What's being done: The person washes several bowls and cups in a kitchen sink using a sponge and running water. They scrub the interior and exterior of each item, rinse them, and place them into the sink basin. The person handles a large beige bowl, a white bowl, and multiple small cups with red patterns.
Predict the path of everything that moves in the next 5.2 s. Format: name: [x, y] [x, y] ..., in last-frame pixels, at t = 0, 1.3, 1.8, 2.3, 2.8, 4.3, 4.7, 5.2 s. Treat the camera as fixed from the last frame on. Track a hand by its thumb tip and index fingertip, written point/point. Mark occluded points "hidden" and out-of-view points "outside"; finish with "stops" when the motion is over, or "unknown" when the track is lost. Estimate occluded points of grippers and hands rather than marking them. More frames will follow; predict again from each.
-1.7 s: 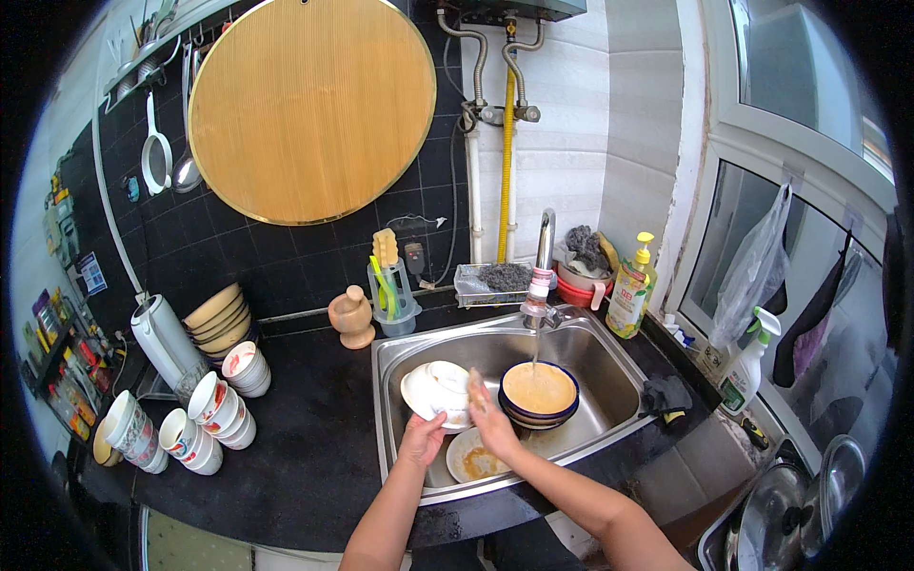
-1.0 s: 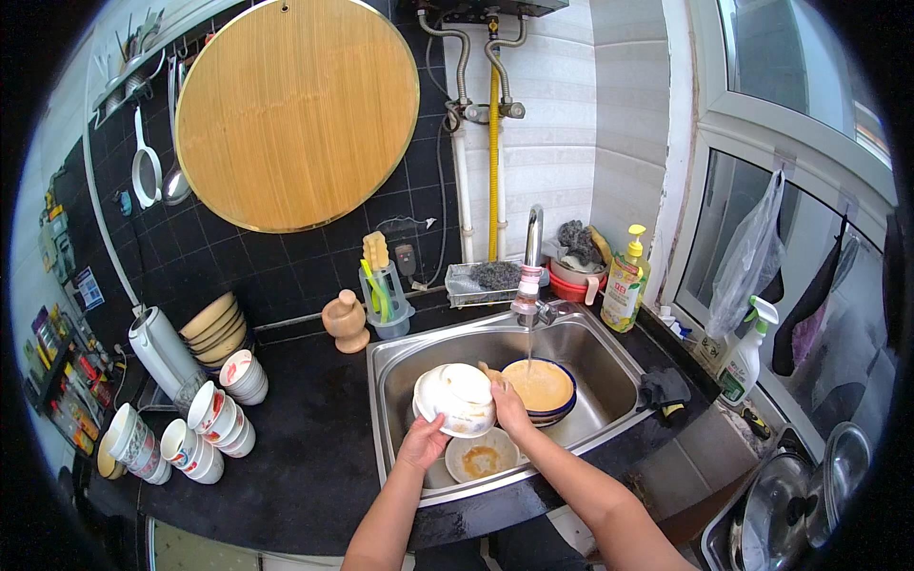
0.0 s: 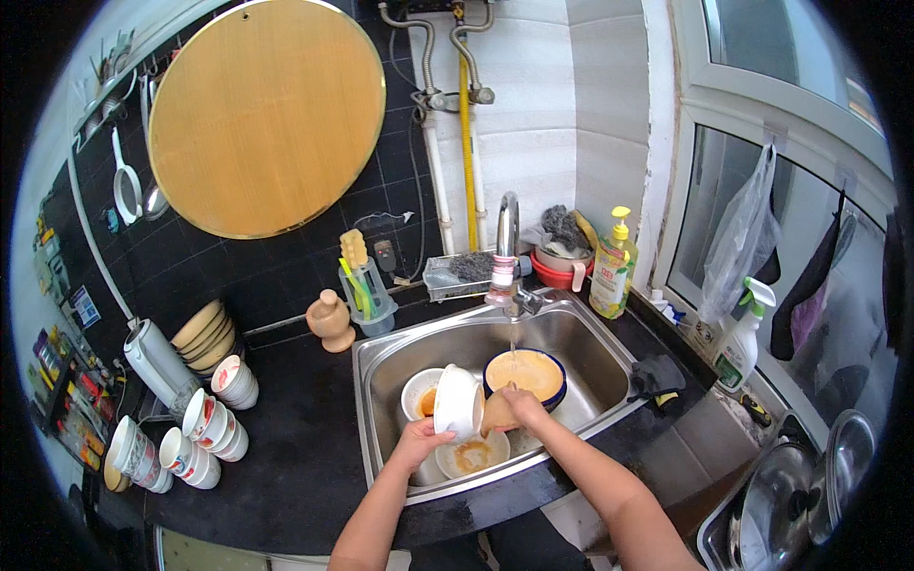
tan dish sponge: [497, 413] [500, 399] [495, 402] [491, 404] [493, 406] [451, 394] [471, 410] [429, 387]
white ceramic bowl: [458, 404] [474, 448] stops
white ceramic bowl: [424, 395] [424, 395] [430, 400] [428, 398] [434, 383] [472, 403] [450, 392] [481, 397]
left hand: [453, 435]/[455, 423] [444, 452]/[455, 448] [410, 415]/[394, 410] [406, 411]/[405, 413] [420, 386]/[418, 383] [451, 429]/[445, 401] [437, 422]/[421, 396] [458, 428]/[455, 400]
right hand: [505, 387]/[498, 392] [514, 380]/[507, 386] [504, 386]/[499, 390] [499, 387]/[497, 391] [496, 391]/[500, 395] [453, 415]/[439, 398] [473, 410]/[485, 390] [444, 397]/[434, 387]

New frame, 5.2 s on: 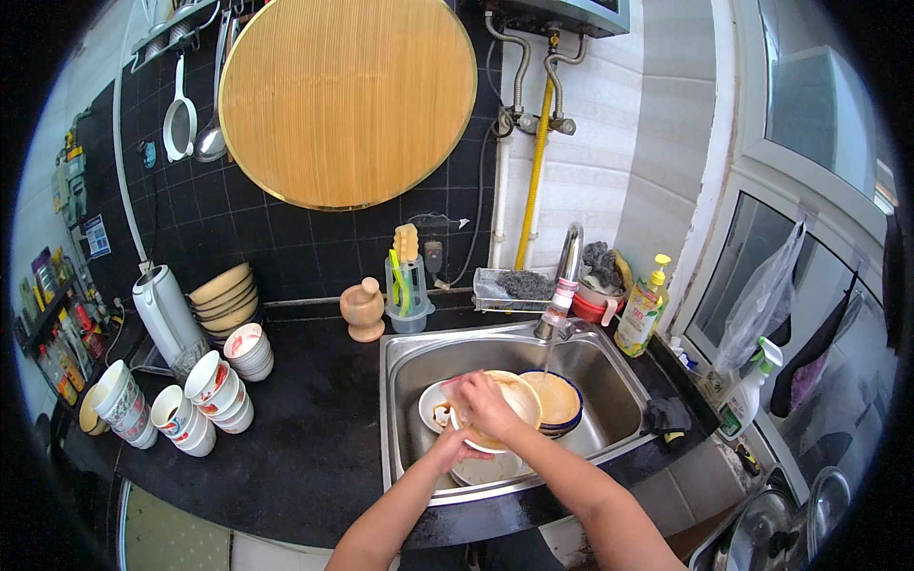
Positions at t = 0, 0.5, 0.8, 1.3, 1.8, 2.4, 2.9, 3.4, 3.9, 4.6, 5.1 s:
tan dish sponge: [457, 393] [500, 399] [466, 426] [460, 418] [489, 401] [520, 384] [472, 396] [505, 384] [460, 375] [495, 435] [533, 420]
white ceramic bowl: [498, 411] [476, 399] [468, 394] [470, 401] [478, 413] [482, 406] [456, 386] [472, 395] [468, 413] [488, 399] [487, 449]
left hand: [476, 437]/[476, 410] [460, 428]/[443, 400] [445, 410]/[436, 401] [432, 404]/[445, 405] [440, 401]/[463, 414] [461, 411]/[465, 392] [444, 387]/[449, 377] [461, 403]/[462, 385] [474, 431]/[473, 415] [484, 438]/[489, 426] [473, 474]/[480, 465]
right hand: [470, 405]/[463, 393] [496, 423]/[501, 411] [468, 441]/[462, 428] [456, 447]/[450, 427] [476, 397]/[492, 409] [523, 385]/[516, 391] [466, 426]/[470, 416] [506, 394]/[505, 374] [470, 383]/[457, 366] [499, 401]/[481, 404] [540, 410]/[536, 408]

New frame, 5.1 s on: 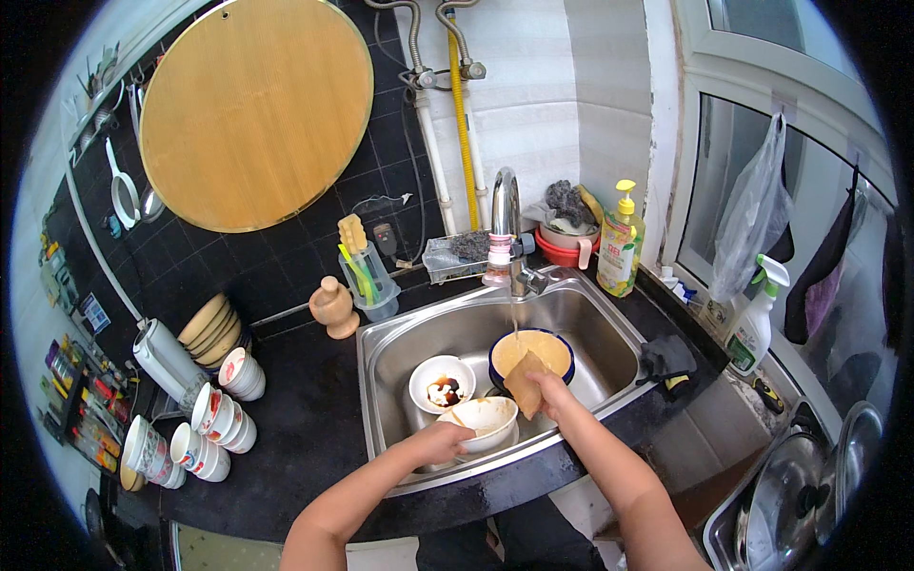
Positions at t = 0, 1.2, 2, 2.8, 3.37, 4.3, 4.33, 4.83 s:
tan dish sponge: [524, 384] [504, 398] [500, 393] [508, 376] [564, 352] [512, 379] [512, 380] [463, 383]
white ceramic bowl: [443, 384] [441, 387] [444, 383] [443, 365] [495, 341] [423, 366] [423, 366] [453, 383]
left hand: [466, 452]/[471, 442] [432, 408]/[425, 413] [425, 387]/[417, 391] [417, 366]/[395, 355] [466, 355]/[462, 351] [415, 384]/[397, 359] [414, 384]/[396, 361] [420, 383]/[426, 380]
right hand: [528, 373]/[526, 370] [497, 397]/[496, 392] [494, 398]/[495, 390] [513, 369]/[513, 366] [573, 349]/[576, 342] [522, 369]/[520, 365] [519, 372]/[516, 366] [457, 404]/[455, 385]

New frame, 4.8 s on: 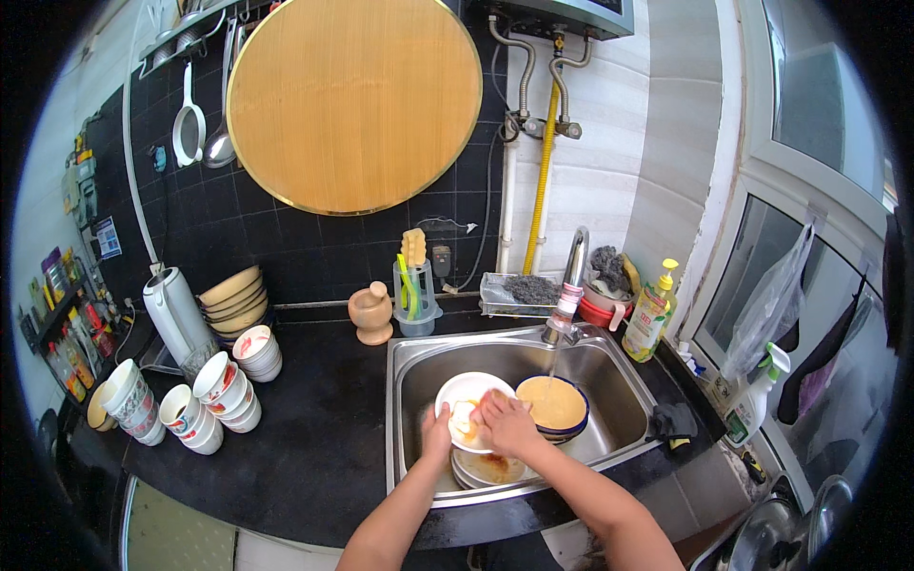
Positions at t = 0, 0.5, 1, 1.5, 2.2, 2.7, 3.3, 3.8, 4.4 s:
tan dish sponge: [486, 413] [479, 400] [499, 388] [497, 393] [482, 422] [501, 400] [521, 375] [449, 397] [506, 394]
white ceramic bowl: [474, 411] [487, 410] [494, 418] [486, 410] [478, 408] [481, 404] [478, 401] [465, 390] [468, 395]
left hand: [443, 404]/[446, 403] [445, 402]/[456, 401] [467, 413]/[470, 408] [460, 418]/[460, 401] [444, 398]/[454, 403] [440, 393]/[471, 404] [458, 404]/[465, 390] [463, 411]/[464, 396] [468, 415]/[468, 396]
right hand: [477, 431]/[476, 413] [485, 422]/[472, 404] [505, 401]/[503, 393] [500, 404]/[500, 396] [484, 448]/[481, 420] [482, 382]/[491, 386] [523, 380]/[521, 379] [453, 429]/[448, 406] [507, 386]/[501, 374]

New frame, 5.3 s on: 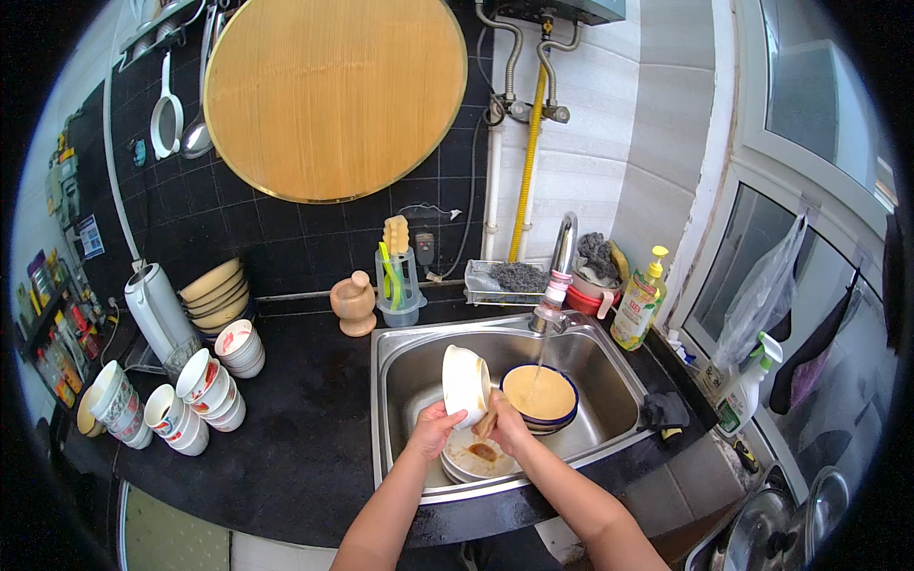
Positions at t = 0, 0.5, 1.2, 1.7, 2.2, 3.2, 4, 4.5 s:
tan dish sponge: [487, 420] [531, 393] [524, 404] [519, 412] [516, 417] [511, 416] stops
white ceramic bowl: [466, 387] [474, 397] [486, 450] stops
small red-patterned bowl: [234, 340] [234, 340] [234, 340] [234, 340] [237, 341] [314, 338] [431, 389] [432, 403]
stack of small red-patterned bowls: [243, 355] [243, 355] [243, 355] [243, 355] [248, 354] [329, 348] [437, 399] [436, 411]
left hand: [464, 411]/[465, 399] [467, 421]/[468, 410] [469, 470]/[476, 468] [389, 386]/[389, 391] [237, 342]/[241, 374] [312, 361]/[324, 348] [423, 404]/[430, 396] [417, 415]/[412, 413]
right hand: [494, 395]/[480, 399] [548, 388]/[537, 387] [544, 389]/[533, 388] [533, 397]/[524, 395] [526, 407]/[520, 403] [518, 407]/[511, 402] stops

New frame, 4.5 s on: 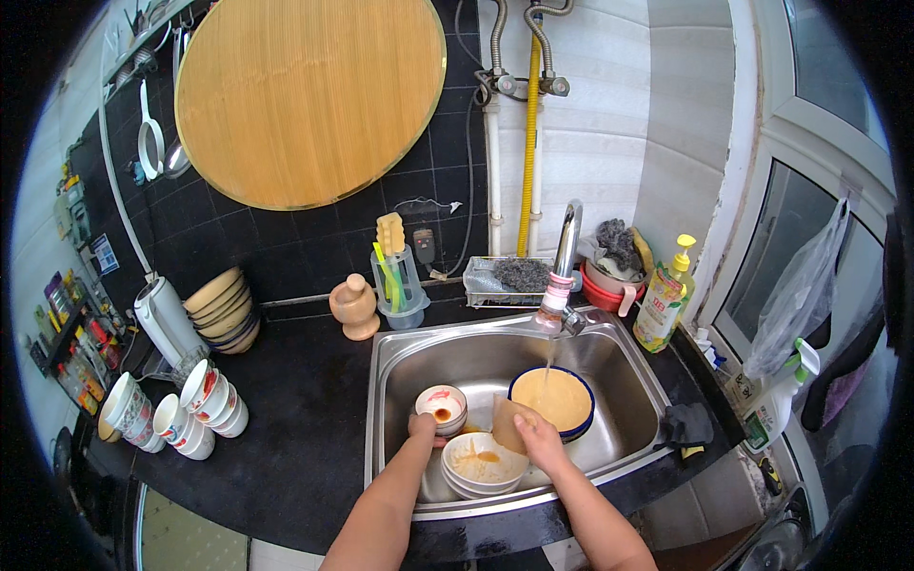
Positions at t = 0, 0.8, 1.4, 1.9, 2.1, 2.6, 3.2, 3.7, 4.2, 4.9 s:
tan dish sponge: [510, 424] [507, 411] [491, 419] [492, 435] [502, 419] [485, 406] [509, 405] [487, 414] [481, 420] [477, 442]
small red-patterned bowl: [440, 407] [470, 402] [487, 426] [486, 425] [488, 425] [490, 432] [488, 431] [491, 440] [475, 436] [468, 437]
left hand: [426, 418]/[423, 415] [454, 401]/[449, 393] [471, 431]/[477, 429] [470, 426]/[474, 421] [476, 427]/[483, 427] [479, 433]/[482, 438] [477, 426]/[472, 418] [480, 431]/[482, 413] [466, 413]/[471, 408] [458, 401]/[491, 420]
right hand: [517, 418]/[517, 408] [509, 422]/[511, 400] [490, 453]/[475, 431] [492, 457]/[483, 438] [505, 440]/[503, 424] [496, 408]/[490, 396] [504, 409]/[517, 396] [492, 410]/[493, 401] [491, 408]/[489, 384] [472, 448]/[479, 422]

